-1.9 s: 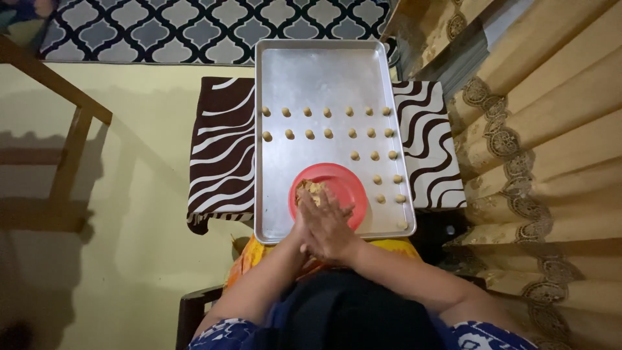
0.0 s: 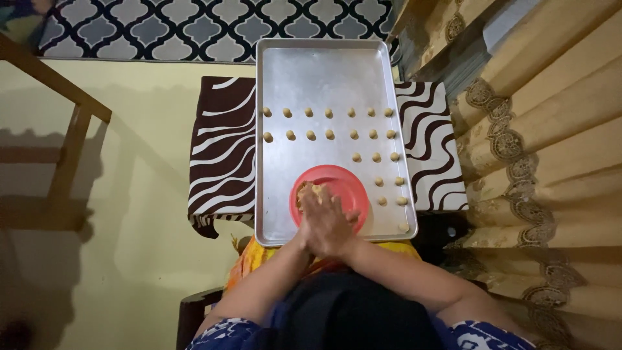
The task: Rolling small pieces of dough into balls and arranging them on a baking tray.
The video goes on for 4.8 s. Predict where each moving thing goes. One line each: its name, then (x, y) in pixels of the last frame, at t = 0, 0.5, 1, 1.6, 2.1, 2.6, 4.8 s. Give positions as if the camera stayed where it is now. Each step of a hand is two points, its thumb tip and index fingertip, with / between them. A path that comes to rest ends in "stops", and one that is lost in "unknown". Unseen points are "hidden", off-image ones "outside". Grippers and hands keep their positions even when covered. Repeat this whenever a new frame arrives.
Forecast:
left hand: (324, 218)/(317, 191) (324, 220)/(335, 189) (309, 240)/(318, 191) (285, 186)/(327, 191) (303, 182)/(338, 198) (292, 184)/(333, 190) (313, 191)/(339, 190)
right hand: (301, 240)/(307, 194) (310, 225)/(324, 185) (315, 225)/(322, 187) (333, 220)/(334, 202) (317, 230)/(317, 204) (318, 226)/(316, 217) (312, 232)/(317, 192)

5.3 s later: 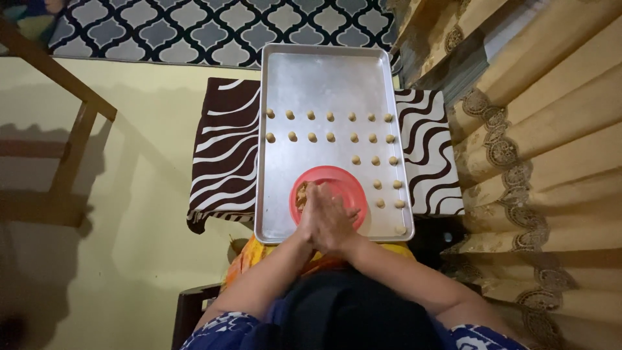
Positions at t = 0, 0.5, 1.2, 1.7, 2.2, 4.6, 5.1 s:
left hand: (334, 184)/(317, 179) (314, 206)/(321, 199) (299, 186)/(347, 195) (299, 183)/(346, 194) (295, 182)/(341, 188) (300, 205)/(320, 178) (290, 189)/(333, 187)
right hand: (305, 237)/(316, 189) (315, 216)/(328, 178) (311, 222)/(332, 180) (312, 220)/(331, 179) (316, 219)/(331, 180) (295, 252)/(297, 204) (303, 246)/(305, 202)

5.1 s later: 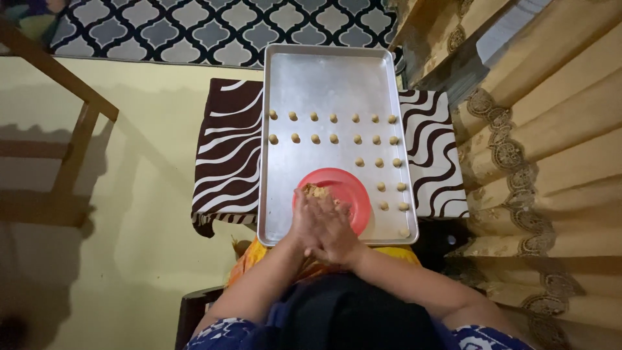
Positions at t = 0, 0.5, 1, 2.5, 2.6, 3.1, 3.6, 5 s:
left hand: (292, 190)/(335, 188) (308, 216)/(313, 201) (305, 239)/(318, 203) (302, 190)/(333, 192) (293, 184)/(335, 195) (292, 185)/(332, 204) (301, 186)/(347, 194) (296, 192)/(334, 197)
right hand: (305, 248)/(307, 203) (318, 223)/(321, 191) (315, 227)/(320, 191) (306, 249)/(307, 206) (317, 232)/(323, 195) (317, 215)/(332, 179) (321, 215)/(332, 180) (314, 234)/(308, 214)

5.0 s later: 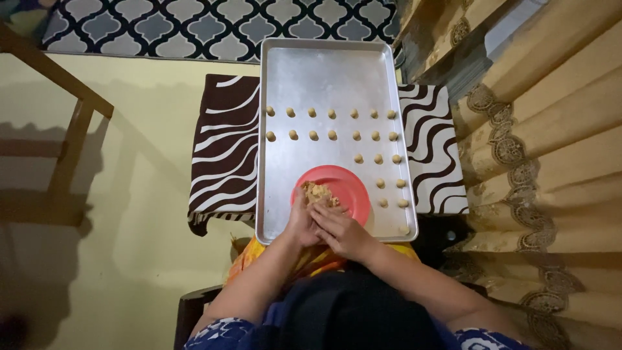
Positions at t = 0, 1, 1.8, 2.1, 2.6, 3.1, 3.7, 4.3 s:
left hand: (294, 190)/(333, 195) (304, 180)/(333, 189) (307, 183)/(335, 190) (306, 182)/(335, 189) (298, 184)/(331, 197) (299, 186)/(330, 197) (302, 183)/(336, 196) (302, 182)/(336, 195)
right hand: (313, 233)/(307, 212) (339, 159)/(342, 145) (335, 161)/(339, 149) (341, 158)/(342, 150) (340, 210)/(335, 192) (352, 183)/(340, 171) (343, 157)/(332, 149) (346, 152)/(338, 141)

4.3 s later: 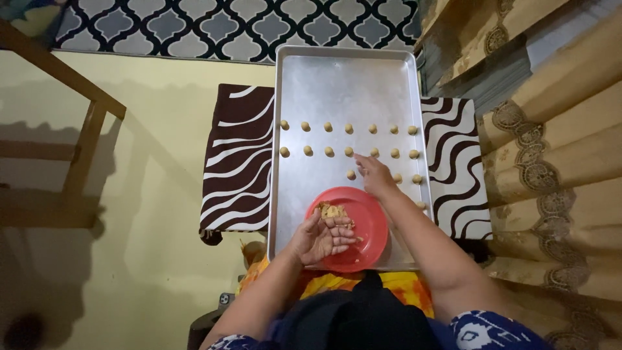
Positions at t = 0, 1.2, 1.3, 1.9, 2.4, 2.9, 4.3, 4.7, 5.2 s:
left hand: (315, 207)/(350, 221) (294, 208)/(328, 206) (294, 208)/(325, 205) (305, 210)/(321, 205) (320, 209)/(340, 211) (334, 211)/(353, 209) (309, 212)/(345, 211) (347, 216)/(346, 212) (344, 223)/(356, 210)
right hand: (361, 171)/(354, 160) (345, 236)/(345, 225) (342, 233)/(344, 223) (338, 231)/(337, 222) (347, 233)/(342, 231) (352, 234)/(357, 222) (340, 252)/(323, 250) (327, 255)/(333, 217) (320, 287)/(329, 229)

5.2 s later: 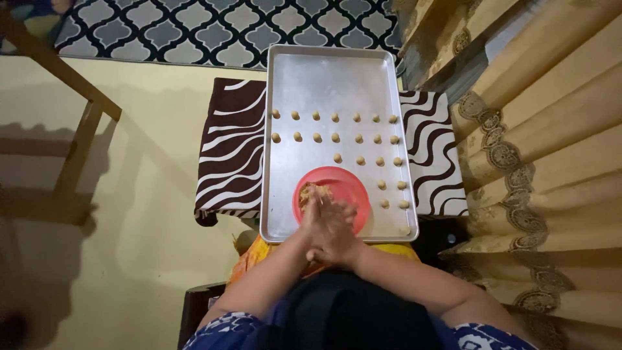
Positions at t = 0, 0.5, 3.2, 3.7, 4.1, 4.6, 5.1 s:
left hand: (331, 192)/(341, 176) (306, 191)/(331, 187) (306, 186)/(358, 196) (315, 204)/(349, 193) (306, 188)/(354, 180) (309, 201)/(342, 184) (316, 217)/(334, 191)
right hand: (309, 247)/(317, 194) (308, 228)/(334, 178) (316, 226)/(341, 174) (312, 232)/(339, 176) (317, 216)/(340, 177) (313, 232)/(333, 184) (311, 225)/(333, 182)

